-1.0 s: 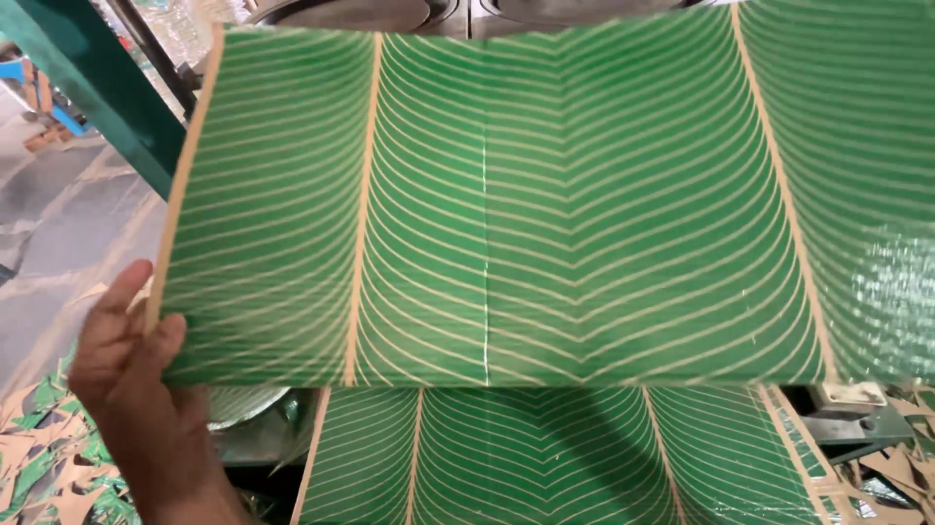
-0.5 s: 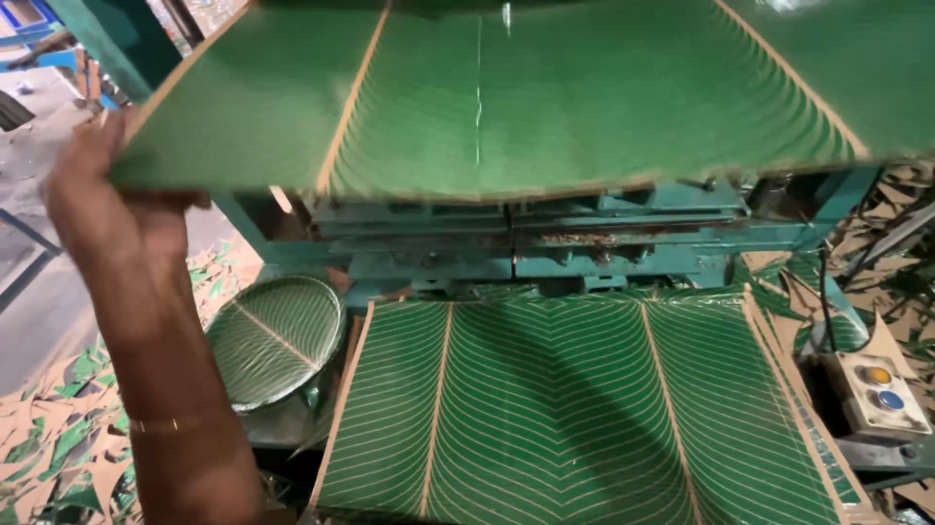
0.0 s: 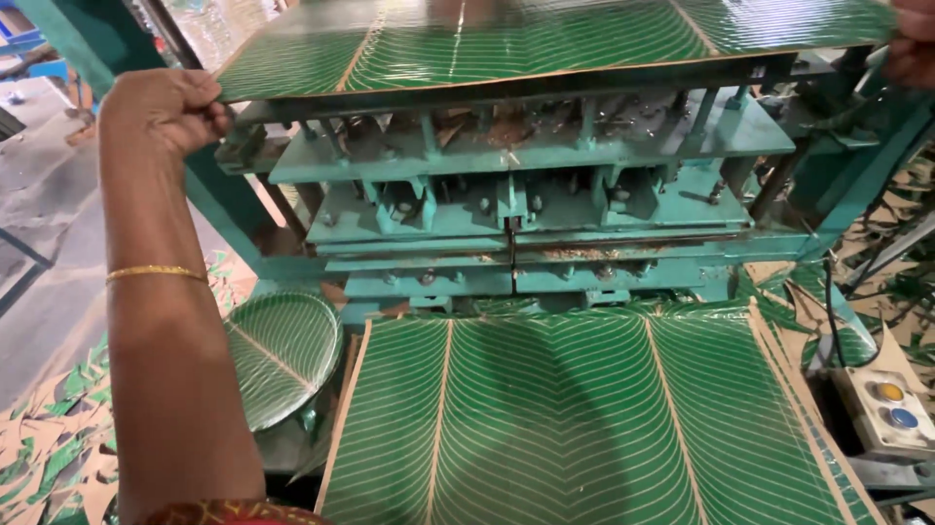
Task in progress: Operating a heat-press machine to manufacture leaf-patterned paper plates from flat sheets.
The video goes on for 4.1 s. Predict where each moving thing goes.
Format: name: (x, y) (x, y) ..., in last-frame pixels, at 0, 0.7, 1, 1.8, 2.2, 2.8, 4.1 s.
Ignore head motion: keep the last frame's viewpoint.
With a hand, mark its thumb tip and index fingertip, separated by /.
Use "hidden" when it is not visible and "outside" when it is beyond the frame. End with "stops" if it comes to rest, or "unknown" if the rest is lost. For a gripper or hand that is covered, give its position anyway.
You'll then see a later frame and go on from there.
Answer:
green leaf-patterned paper sheet: (538, 32) (518, 42) (516, 34) (401, 72) hidden hidden hidden
left hand: (214, 80)/(212, 81) (219, 68)/(219, 68) (215, 61)/(207, 59) (237, 112)/(187, 87) (475, 349)/(450, 326) (476, 359)/(445, 328) (472, 360)/(443, 329)

